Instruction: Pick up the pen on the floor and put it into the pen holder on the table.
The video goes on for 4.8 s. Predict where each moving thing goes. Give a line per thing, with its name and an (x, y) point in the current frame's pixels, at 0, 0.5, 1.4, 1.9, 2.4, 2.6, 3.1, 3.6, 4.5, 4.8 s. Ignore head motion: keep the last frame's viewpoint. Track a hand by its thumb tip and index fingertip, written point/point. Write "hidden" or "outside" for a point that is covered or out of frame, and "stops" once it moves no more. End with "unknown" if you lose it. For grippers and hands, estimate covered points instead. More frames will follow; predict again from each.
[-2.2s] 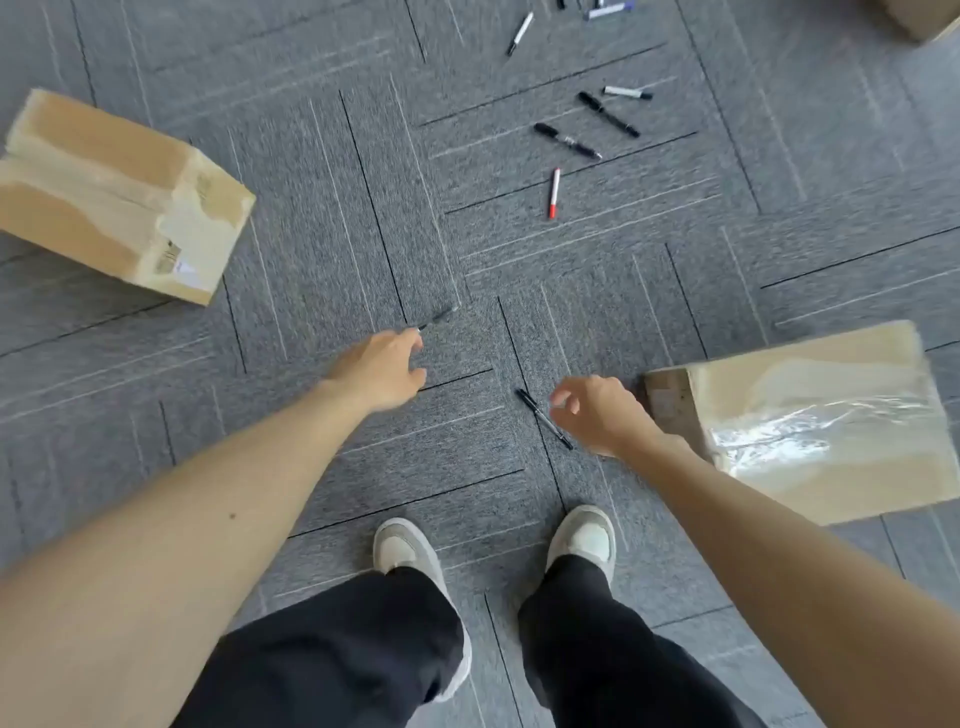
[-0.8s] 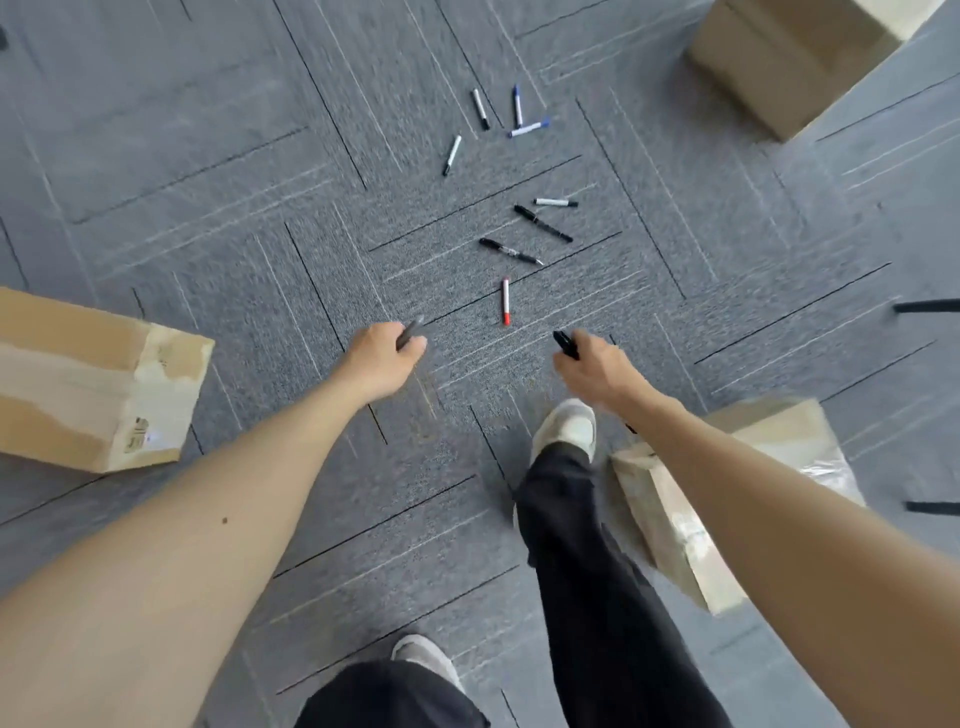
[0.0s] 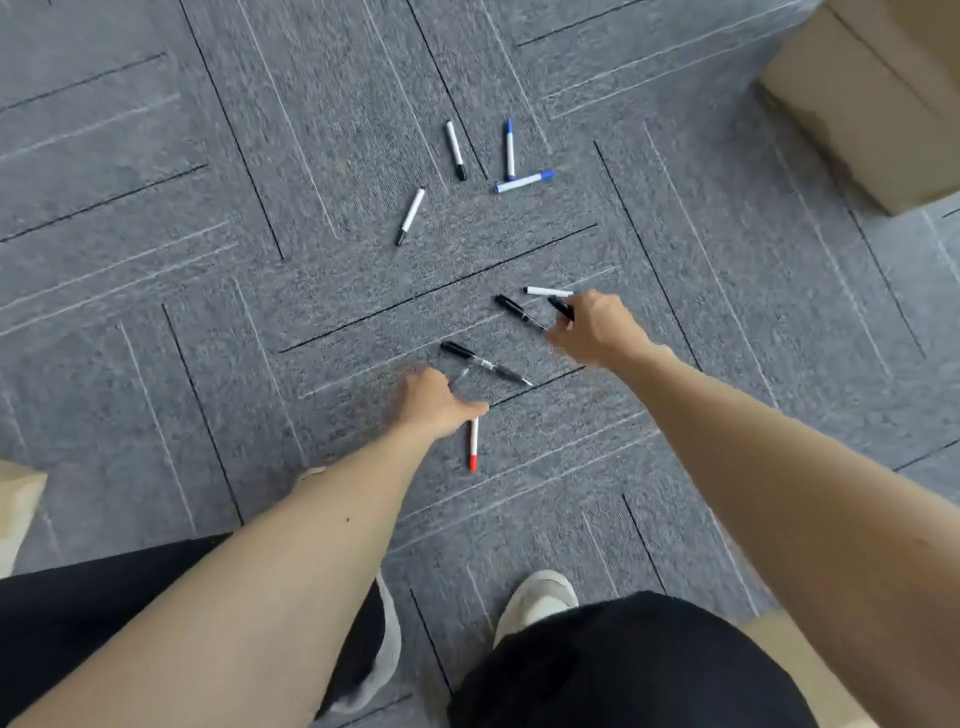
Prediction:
bunch of black, red and white pens: (456, 380) (461, 401) (498, 342) (435, 144) (427, 174) (424, 187) (440, 140) (459, 127) (507, 83) outside
bunch of black and blue pens: (562, 309) (522, 303) (539, 285) (516, 199) (523, 183) (517, 187) (509, 183) (528, 172) (595, 113) outside
left hand: (493, 404)/(452, 408) (464, 402)/(452, 410) (489, 353)/(480, 340) (415, 180)/(426, 169) (445, 205)/(421, 194) (441, 216)/(417, 209) (439, 158)/(433, 155) (457, 144)/(449, 147) (498, 109)/(502, 102) outside
right hand: (555, 325)/(567, 328) (531, 318)/(542, 310) (545, 295)/(552, 279) (543, 198)/(540, 206) (536, 193)/(531, 176) (530, 196)/(527, 179) (519, 173)/(511, 165) (540, 183)/(535, 185) (560, 106)/(579, 134) outside

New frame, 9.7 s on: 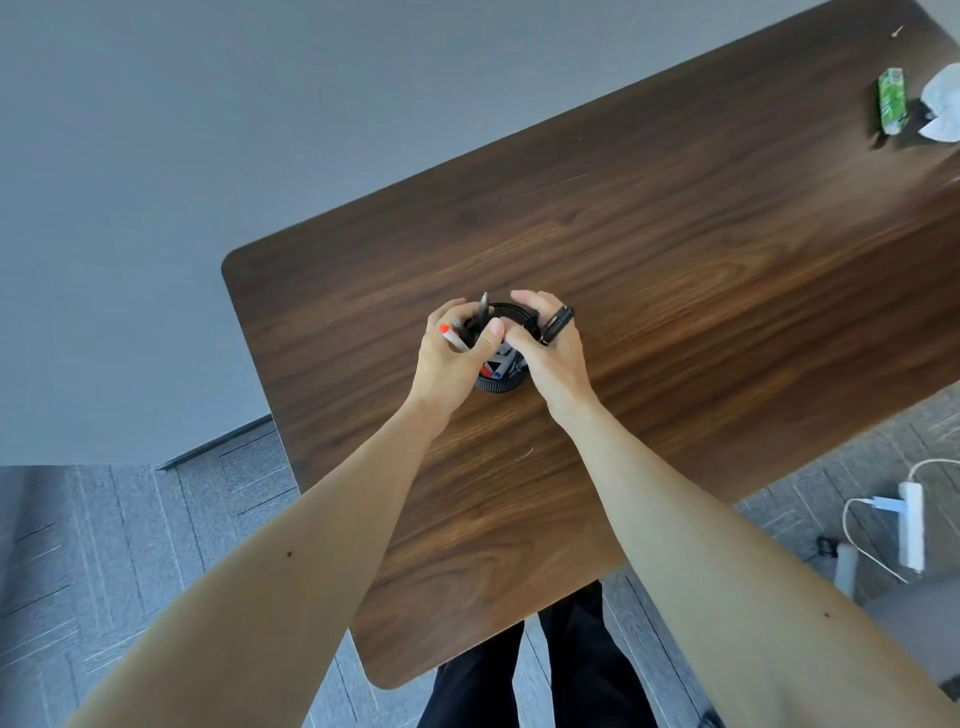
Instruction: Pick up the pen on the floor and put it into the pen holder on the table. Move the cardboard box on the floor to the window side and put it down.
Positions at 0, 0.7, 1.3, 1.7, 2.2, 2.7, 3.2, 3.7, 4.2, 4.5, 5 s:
bunch of black, red and white pens: (466, 335) (441, 312) (363, 271) (363, 271) (363, 271) hidden hidden hidden hidden hidden hidden
bunch of black and blue pens: (546, 329) (469, 299) (383, 251) (383, 251) (383, 251) hidden hidden hidden hidden hidden hidden
black mesh pen holder: (501, 353) (452, 326) (382, 285) (382, 285) (382, 285) hidden hidden hidden hidden hidden hidden
left hand: (497, 323)/(497, 313) (421, 329)/(413, 313) (334, 298)/(321, 289) (211, 416)/(218, 421) outside unknown
right hand: (496, 323)/(507, 300) (464, 327)/(464, 299) (418, 288)/(417, 270) (359, 313)/(331, 318) outside unknown

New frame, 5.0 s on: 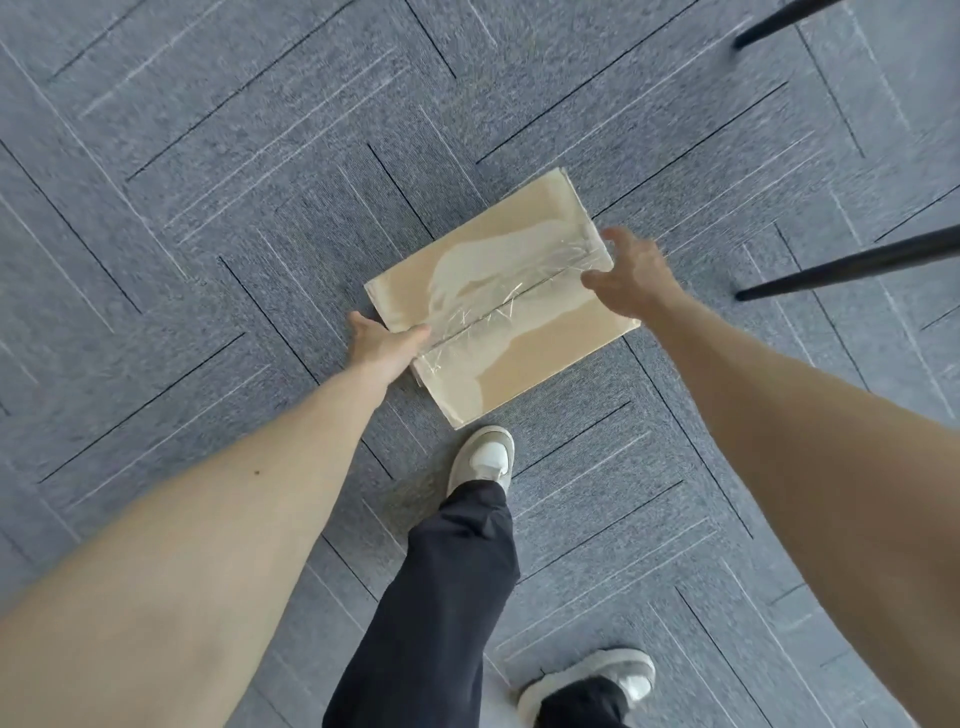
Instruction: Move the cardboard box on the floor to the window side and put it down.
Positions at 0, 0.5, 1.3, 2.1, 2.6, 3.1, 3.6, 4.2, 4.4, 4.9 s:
cardboard box with clear tape: (502, 297) (503, 298) (541, 264) hidden hidden hidden hidden outside outside outside
left hand: (426, 327)/(364, 317) (436, 328)/(395, 323) (321, 170)/(205, 85) unknown
right hand: (583, 278)/(605, 238) (568, 277)/(592, 242) (900, 241)/outside unknown

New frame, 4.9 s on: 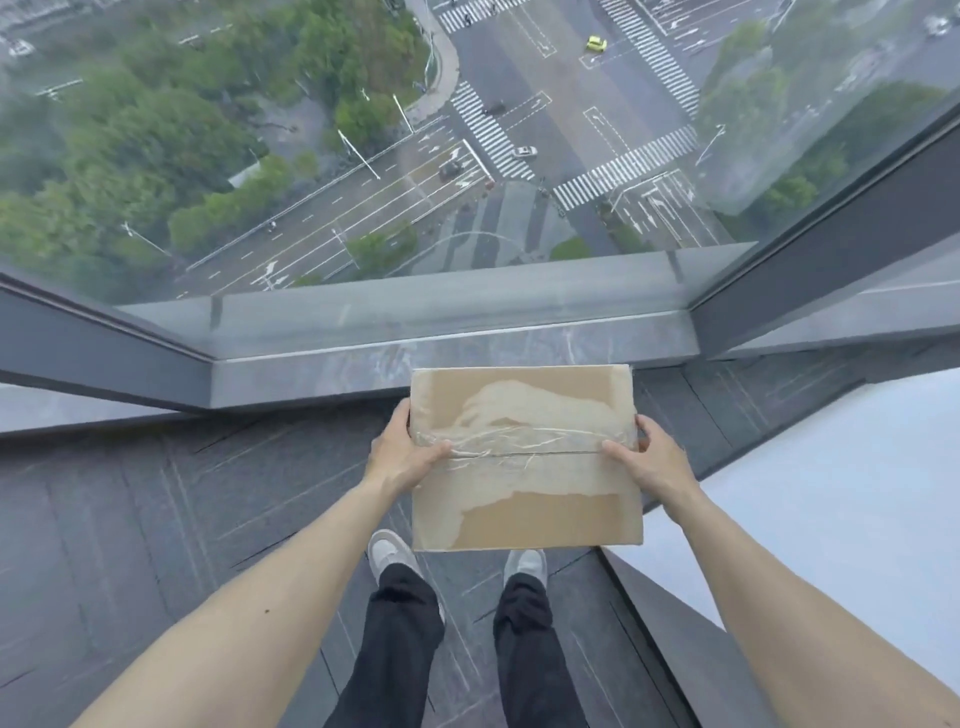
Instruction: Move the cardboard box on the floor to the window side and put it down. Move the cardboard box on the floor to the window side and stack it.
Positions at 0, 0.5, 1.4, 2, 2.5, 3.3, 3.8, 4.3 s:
cardboard box with clear tape: (525, 456) (531, 453) (529, 425) (497, 430) (497, 430) hidden hidden hidden
left hand: (456, 447)/(436, 411) (486, 450)/(470, 429) (493, 420)/(476, 405) (326, 390)/(325, 391) outside unknown
right hand: (599, 442)/(622, 419) (578, 442)/(586, 430) (568, 420)/(586, 400) (450, 358)/(451, 363) outside unknown

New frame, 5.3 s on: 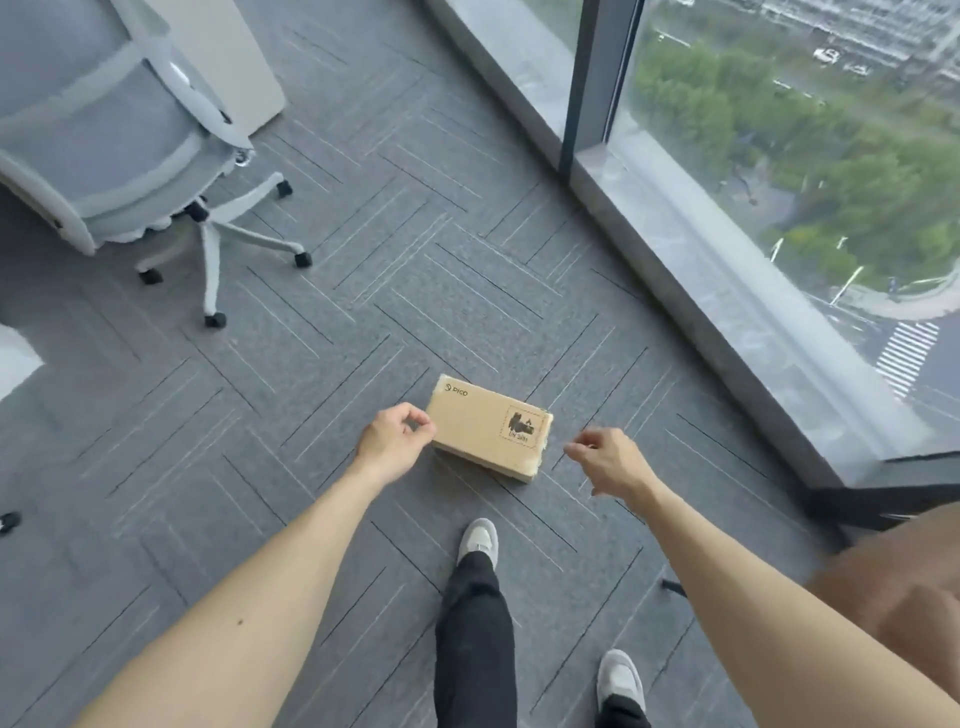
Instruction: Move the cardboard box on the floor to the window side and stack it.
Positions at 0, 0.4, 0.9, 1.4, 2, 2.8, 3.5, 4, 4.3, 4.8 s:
PICO cardboard box: (487, 428) (487, 428) (487, 428) (485, 435) (533, 305) hidden hidden hidden hidden hidden
left hand: (430, 428)/(428, 431) (438, 379)/(436, 379) (456, 372)/(447, 373) (454, 366)/(441, 374) (473, 257)/(464, 267) unknown
right hand: (570, 445)/(567, 456) (538, 405)/(535, 410) (545, 404)/(549, 408) (536, 407)/(541, 419) (590, 317)/(605, 326) unknown

